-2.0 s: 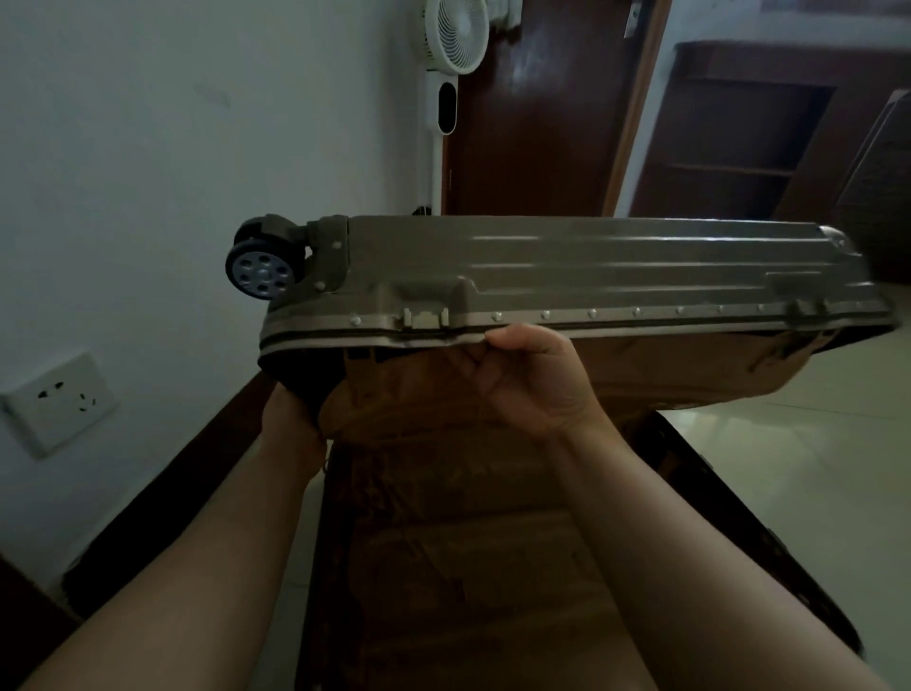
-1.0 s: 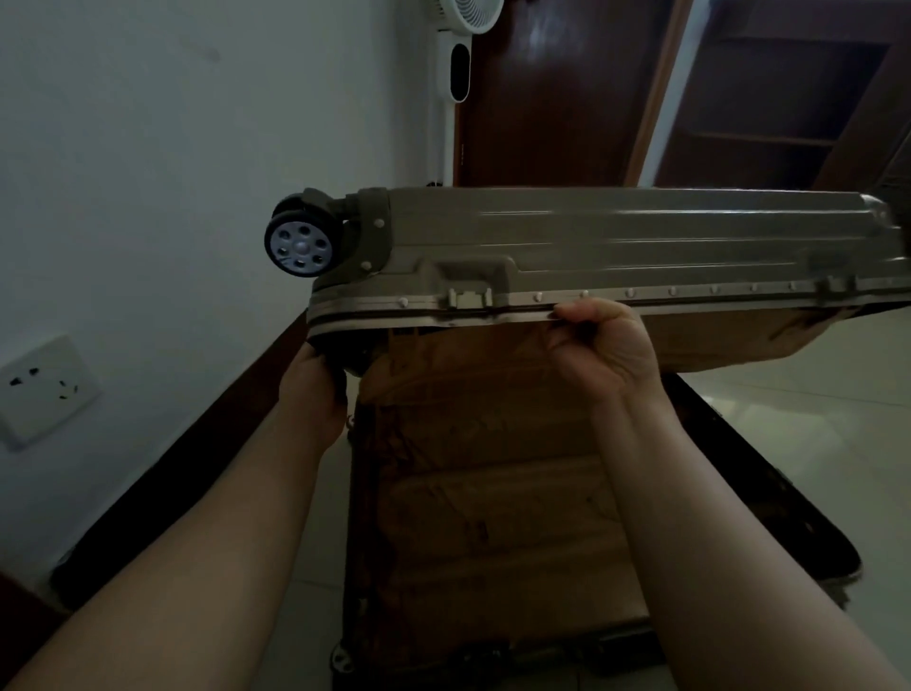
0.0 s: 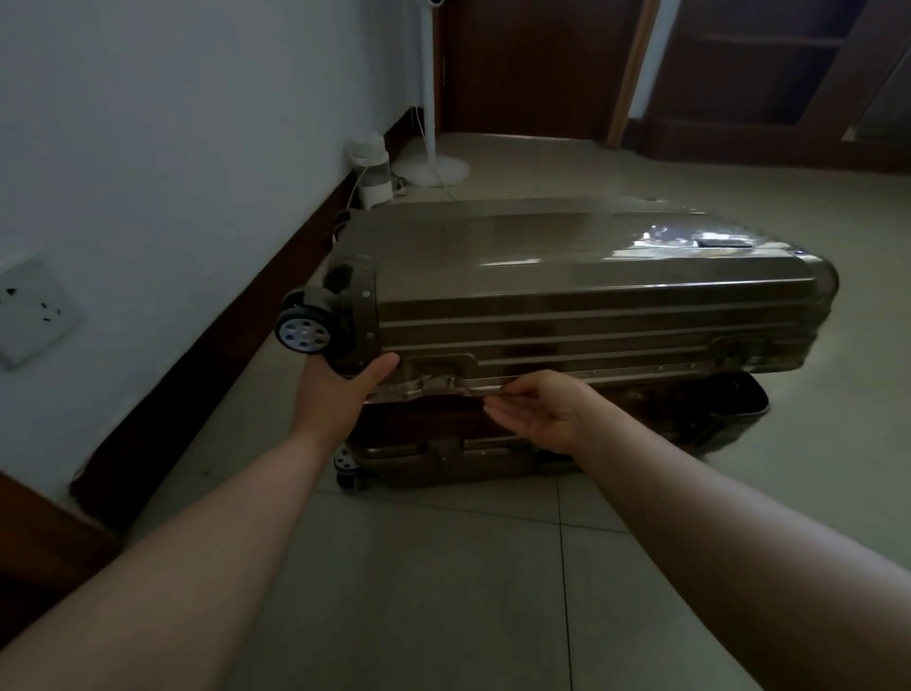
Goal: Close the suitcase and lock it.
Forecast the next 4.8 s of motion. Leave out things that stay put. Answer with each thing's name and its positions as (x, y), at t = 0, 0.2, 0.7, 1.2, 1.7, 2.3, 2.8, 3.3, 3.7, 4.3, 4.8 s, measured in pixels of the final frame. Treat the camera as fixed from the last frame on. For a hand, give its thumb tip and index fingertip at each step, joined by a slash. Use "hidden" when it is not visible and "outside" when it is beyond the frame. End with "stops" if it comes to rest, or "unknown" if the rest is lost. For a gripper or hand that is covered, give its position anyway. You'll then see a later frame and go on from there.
bronze hard-shell wheeled suitcase: (555, 328) (551, 330) (546, 333) (544, 334) (551, 338) (521, 330) (531, 331) (540, 331) (538, 331) (556, 331) (576, 334)
left hand: (392, 354)/(367, 329) (391, 372)/(367, 352) (394, 407)/(366, 384) (399, 410)/(320, 399) (472, 395)/(418, 297) (634, 381)/(613, 307) (623, 387)/(597, 320) (629, 385)/(597, 319) (627, 385)/(598, 320) (579, 383)/(575, 346) (440, 450)/(432, 465)
right hand: (502, 395)/(495, 387) (503, 412)/(493, 410) (505, 437)/(495, 447) (515, 426)/(509, 441) (553, 397)/(547, 412) (728, 427)/(709, 440) (715, 418)/(692, 429) (702, 412)/(687, 433) (705, 417)/(687, 425) (612, 406)/(604, 423) (517, 375)/(517, 328)

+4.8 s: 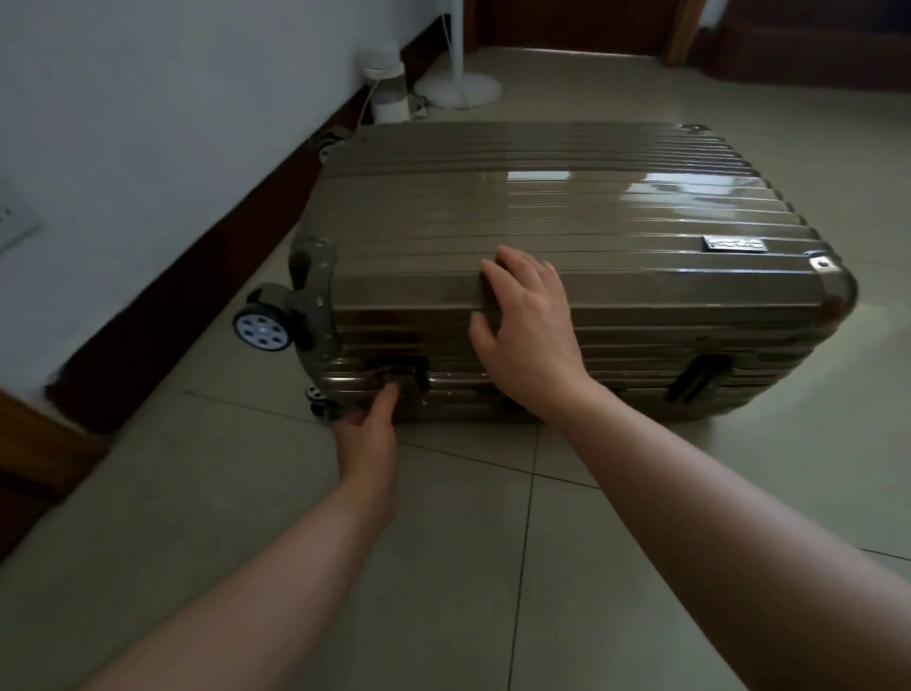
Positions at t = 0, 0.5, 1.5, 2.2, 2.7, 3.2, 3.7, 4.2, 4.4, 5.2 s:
bronze hard-shell wheeled suitcase: (555, 264) (558, 267) (550, 262) (553, 263) (525, 260) (512, 263) (495, 281) (546, 300) (557, 299) (563, 293)
left hand: (395, 385)/(392, 400) (405, 368)/(411, 383) (404, 366)/(417, 380) (404, 363)/(421, 377) (582, 272)/(580, 240) (558, 298)/(537, 247) (648, 267)/(618, 245) (790, 334)/(760, 277) (785, 337)/(758, 281) (783, 341)/(751, 285)
right hand: (476, 306)/(484, 252) (478, 328)/(484, 256) (475, 338)/(488, 260) (482, 336)/(486, 255) (656, 289)/(674, 243) (720, 325)/(717, 286) (671, 398)/(678, 368) (828, 389)/(790, 399) (784, 396)/(750, 397) (755, 402)/(752, 398)

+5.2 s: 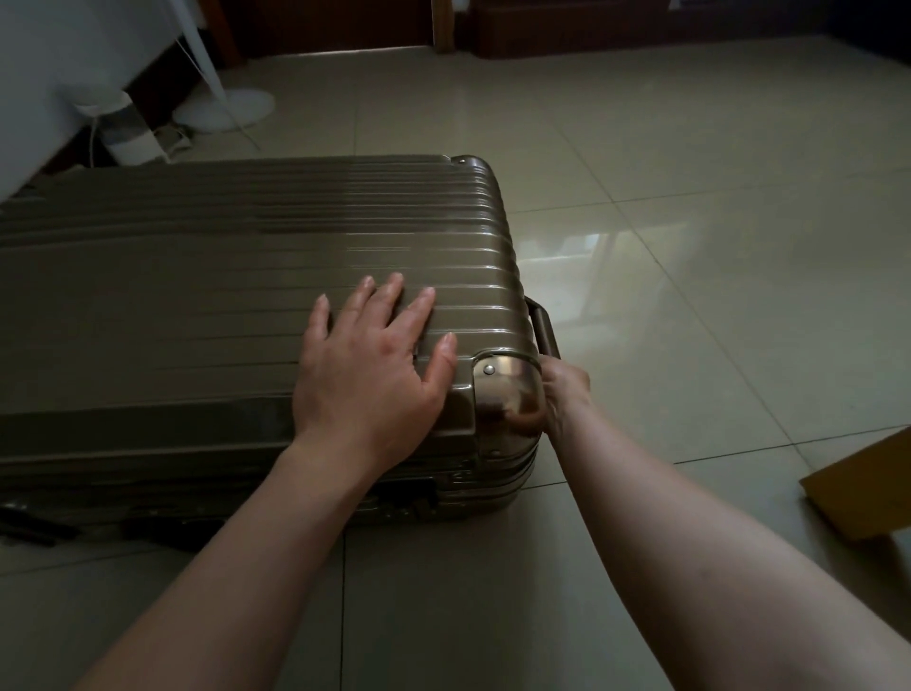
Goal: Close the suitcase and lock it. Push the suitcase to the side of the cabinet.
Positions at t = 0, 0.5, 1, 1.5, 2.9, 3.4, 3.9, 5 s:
bronze hard-shell wheeled suitcase: (263, 335) (236, 348) (175, 351) (63, 341) outside outside outside outside
left hand: (448, 335)/(429, 278) (444, 350)/(425, 287) (349, 276)/(332, 223) unknown
right hand: (521, 373)/(521, 368) (527, 344)/(506, 364) (516, 292)/(509, 310) (479, 15)/(469, 49) unknown

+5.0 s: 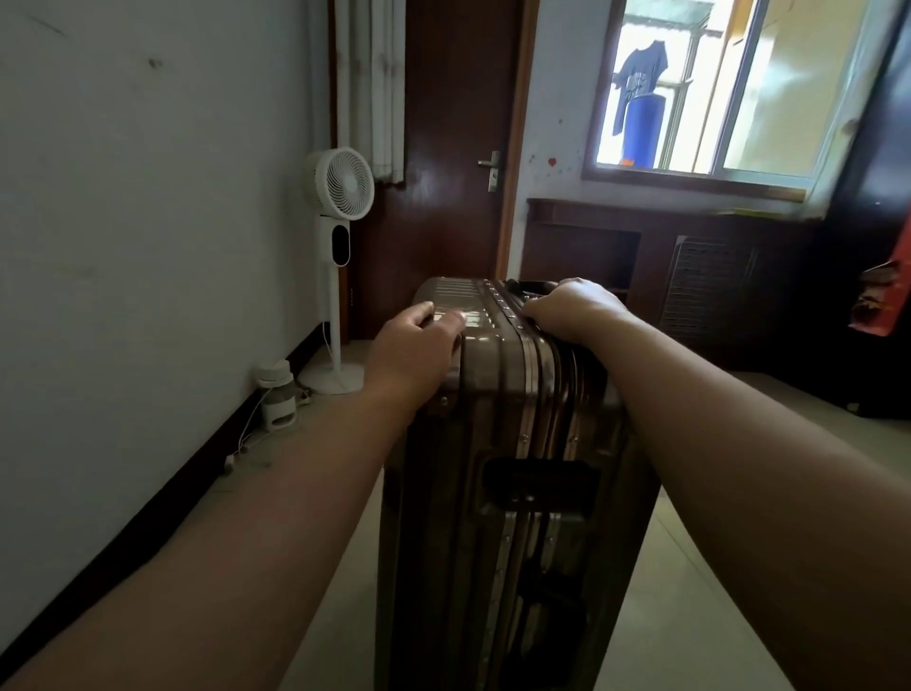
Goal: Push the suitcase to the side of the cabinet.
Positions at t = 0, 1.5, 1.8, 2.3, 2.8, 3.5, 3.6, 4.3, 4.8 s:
bronze hard-shell wheeled suitcase: (512, 477) (501, 444) (474, 440) (459, 413) (473, 334) (575, 315) (594, 313) (676, 307) (698, 303)
left hand: (465, 303)/(444, 298) (467, 296)/(472, 295) (431, 287)/(440, 293) (446, 278)/(439, 281) (443, 281)/(429, 276) (543, 300)/(537, 293) (561, 303)/(551, 296) (643, 305)/(621, 300) (668, 299)/(648, 294)
right hand: (518, 302)/(539, 309) (513, 293)/(529, 299) (490, 293)/(507, 300) (473, 280)/(493, 297) (475, 281)/(492, 285) (580, 312)/(613, 313) (600, 313)/(630, 314) (686, 308)/(697, 308) (705, 305)/(715, 301)

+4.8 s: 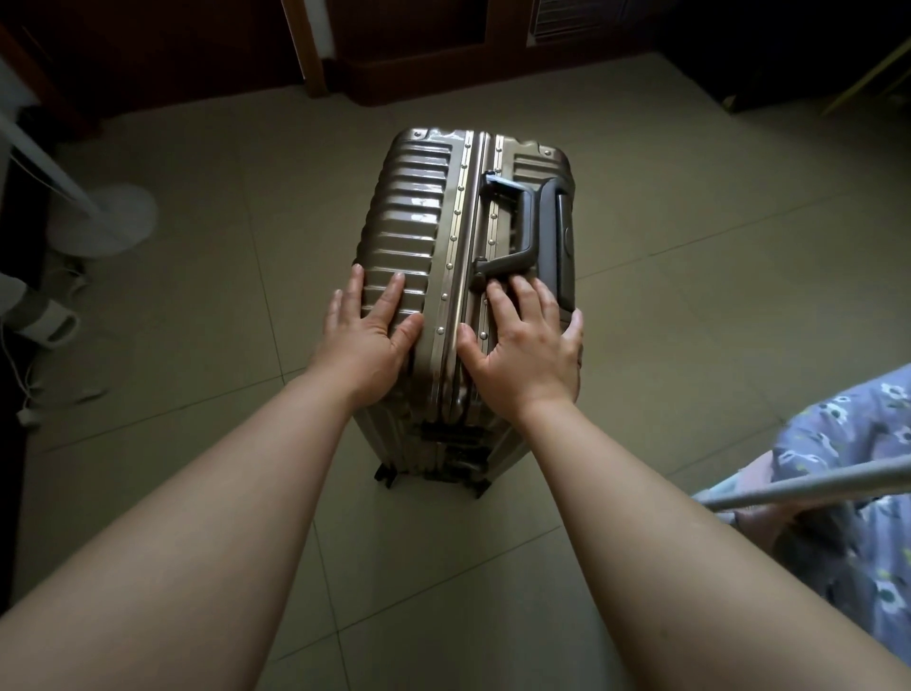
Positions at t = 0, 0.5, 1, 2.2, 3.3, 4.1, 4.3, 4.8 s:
bronze hard-shell wheeled suitcase: (463, 299) (497, 226) (545, 162) (636, 53) outside outside outside outside
left hand: (417, 312)/(402, 270) (460, 238)/(447, 205) (519, 171)/(508, 143) (617, 58)/(605, 41) outside outside outside outside
right hand: (464, 323)/(492, 278) (502, 251)/(528, 218) (553, 181)/(579, 166) (646, 66)/(662, 61) outside outside outside outside

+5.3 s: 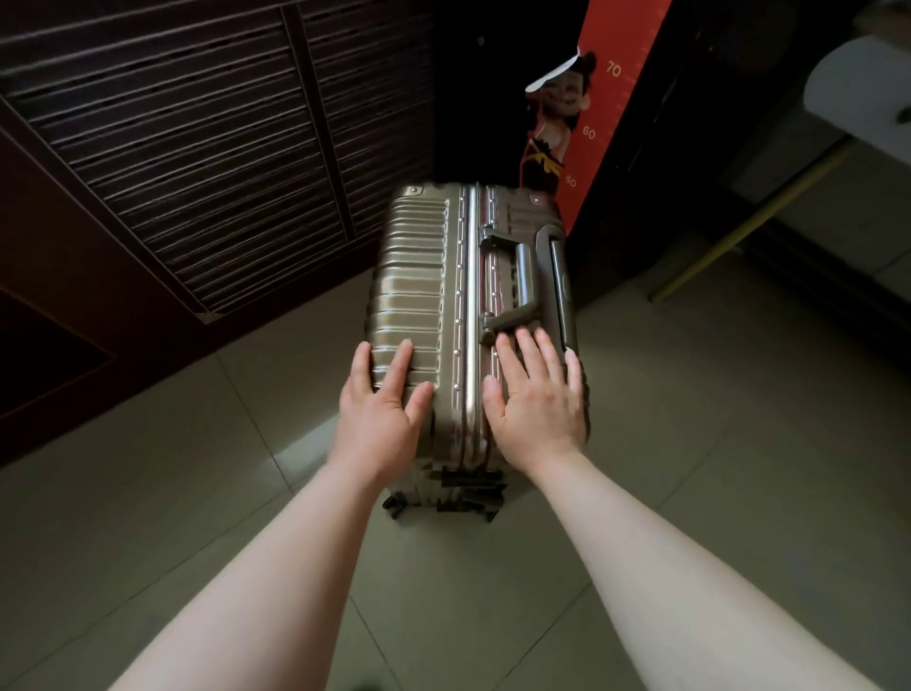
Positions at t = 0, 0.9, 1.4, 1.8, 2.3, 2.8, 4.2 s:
bronze hard-shell wheeled suitcase: (470, 342) (549, 225) (529, 192) (505, 163) (475, 122) (474, 107) (487, 91)
left hand: (429, 380)/(408, 339) (542, 270)/(502, 240) (520, 229)/(483, 207) (489, 200)/(456, 178) (465, 152)/(435, 136) (464, 131)/(432, 119) (429, 70)/(425, 81)
right hand: (493, 377)/(501, 338) (588, 260)/(574, 235) (565, 213)/(547, 195) (532, 188)/(520, 170) (506, 144)/(496, 130) (500, 124)/(494, 120) (489, 85)/(486, 89)

